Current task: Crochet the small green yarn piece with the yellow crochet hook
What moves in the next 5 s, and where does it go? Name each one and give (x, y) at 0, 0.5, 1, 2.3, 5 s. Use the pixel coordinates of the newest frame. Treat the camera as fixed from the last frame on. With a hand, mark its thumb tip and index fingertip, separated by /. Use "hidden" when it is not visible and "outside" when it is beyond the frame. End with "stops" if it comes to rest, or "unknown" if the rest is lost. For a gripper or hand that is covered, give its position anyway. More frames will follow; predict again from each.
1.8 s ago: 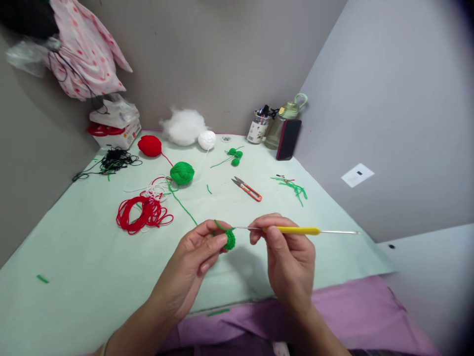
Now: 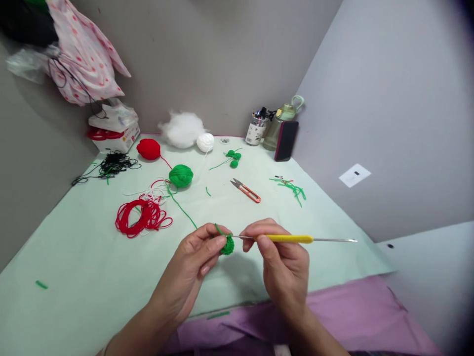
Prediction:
yellow-handled crochet hook: (289, 238) (280, 237) (247, 186) (220, 199) hidden
small green crochet piece: (227, 245) (234, 250) (220, 211) (203, 213) hidden
left hand: (229, 233)/(229, 236) (237, 241)/(229, 213) (228, 194)/(227, 188) (214, 205)/(215, 204) unknown
right hand: (258, 235)/(247, 236) (249, 233)/(237, 236) (222, 194)/(215, 204) (208, 202)/(196, 206) unknown

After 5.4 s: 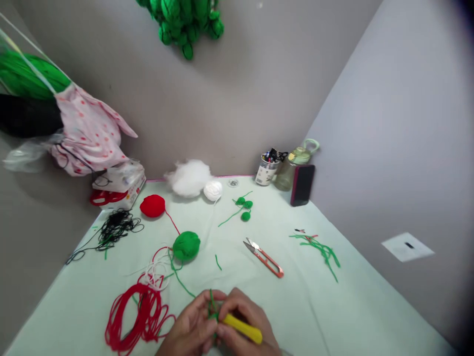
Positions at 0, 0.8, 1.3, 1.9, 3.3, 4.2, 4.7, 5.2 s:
yellow-handled crochet hook: (241, 327) outside (283, 287) (274, 258) (281, 298) (280, 286) (272, 272) (273, 317)
small green crochet piece: (214, 318) (230, 346) (227, 288) (224, 275) (221, 274) (222, 275) (220, 281) (217, 274)
left hand: (217, 319)/(223, 303) (227, 349)/(229, 297) (230, 281)/(226, 249) (221, 262)/(223, 251) (220, 267)/(216, 245) (221, 265)/(220, 253) (219, 266)/(222, 254) (217, 263)/(217, 251)
right hand: (215, 331)/(218, 328) outside/(236, 344) (257, 281)/(243, 283) (258, 257)/(245, 271) (251, 282)/(233, 282) (246, 276)/(231, 280) (252, 268)/(238, 275) (235, 290)/(219, 287)

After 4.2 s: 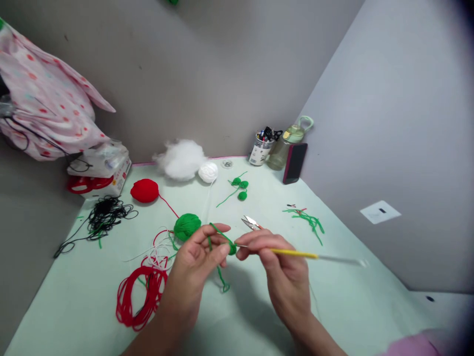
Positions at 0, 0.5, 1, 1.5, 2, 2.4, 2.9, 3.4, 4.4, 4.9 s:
yellow-handled crochet hook: (291, 252) (284, 241) (286, 279) (286, 238) (300, 267) (276, 320) (283, 266) (282, 250) (263, 310) (270, 296)
small green crochet piece: (231, 249) (231, 254) (226, 249) (236, 249) (232, 251) (234, 258) (239, 258) (236, 256) (239, 253) (235, 249)
left hand: (230, 240)/(227, 230) (230, 242)/(229, 231) (226, 239)/(224, 228) (237, 246)/(232, 229) (234, 250)/(232, 230) (238, 257)/(230, 228) (243, 252)/(236, 229) (236, 245)/(234, 229) (241, 248)/(236, 225) (240, 246)/(234, 225)
right hand: (257, 248)/(244, 252) (264, 240)/(251, 248) (247, 261)/(233, 260) (268, 236)/(256, 242) (265, 257)/(251, 263) (241, 265)/(233, 261) (247, 252)/(236, 252) (258, 246)/(246, 249) (244, 267)/(229, 260) (243, 260)/(230, 252)

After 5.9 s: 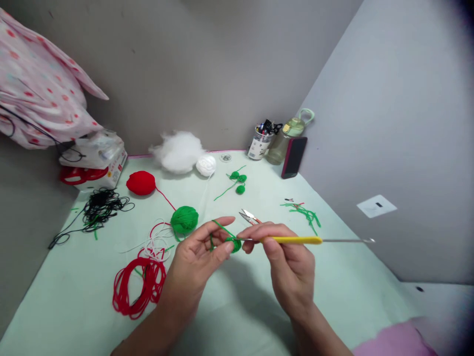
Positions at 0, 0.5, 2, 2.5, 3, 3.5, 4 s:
yellow-handled crochet hook: (292, 239) (269, 289) (280, 227) (295, 242) (276, 280) (284, 239) (289, 234)
small green crochet piece: (234, 245) (232, 244) (232, 242) (232, 243) (230, 241) (233, 245) (226, 239)
right hand: (265, 237)/(251, 240) (246, 252)/(230, 248) (262, 225)/(249, 232) (266, 239)/(252, 244) (247, 250)/(231, 250) (258, 235)/(245, 239) (261, 231)/(251, 236)

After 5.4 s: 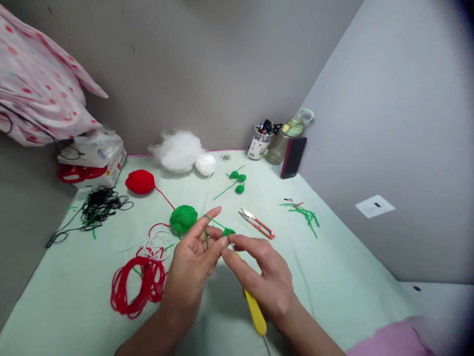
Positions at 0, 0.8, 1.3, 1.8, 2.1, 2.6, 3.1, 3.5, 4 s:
yellow-handled crochet hook: (253, 308) (292, 236) (279, 238) (280, 257) (285, 240) (289, 245) (288, 256) (249, 308) (267, 294)
left hand: (229, 232)/(220, 208) (228, 232)/(229, 216) (237, 237)/(231, 213) (239, 238)/(232, 217) (229, 231)/(226, 213) (229, 231)/(225, 209) (225, 237)/(222, 214) (227, 229)/(216, 206) (227, 233)/(218, 211)
right hand: (233, 258)/(216, 252) (264, 233)/(251, 235) (255, 236)/(243, 237) (250, 241)/(237, 241) (259, 234)/(247, 235) (261, 238)/(249, 238) (255, 247)/(242, 247) (234, 261)/(216, 258) (237, 255)/(221, 251)

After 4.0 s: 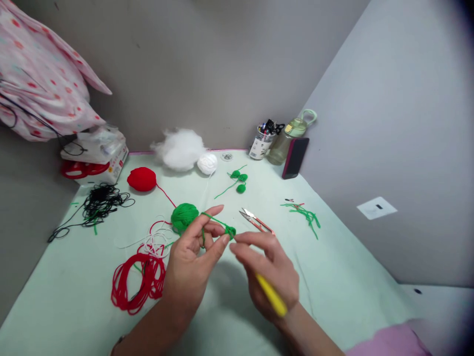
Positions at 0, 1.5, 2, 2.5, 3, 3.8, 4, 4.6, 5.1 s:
yellow-handled crochet hook: (269, 292) (295, 249) (279, 240) (280, 225) (260, 284) (277, 235) (280, 229) (292, 231) (298, 249)
small green crochet piece: (230, 232) (230, 242) (238, 247) (234, 254) (231, 238) (237, 244) (238, 241) (233, 241) (232, 239)
left hand: (229, 230)/(221, 209) (228, 238)/(225, 225) (237, 242)/(239, 222) (240, 247)/(243, 218) (235, 233)/(230, 213) (237, 235)/(234, 216) (241, 238)/(235, 217) (235, 235)/(234, 217) (231, 237)/(231, 218)
right hand: (239, 253)/(224, 248) (266, 242)/(255, 240) (253, 237)/(244, 238) (269, 224)/(259, 233) (238, 250)/(225, 241) (254, 231)/(245, 233) (258, 226)/(247, 228) (268, 228)/(254, 234) (267, 241)/(253, 242)

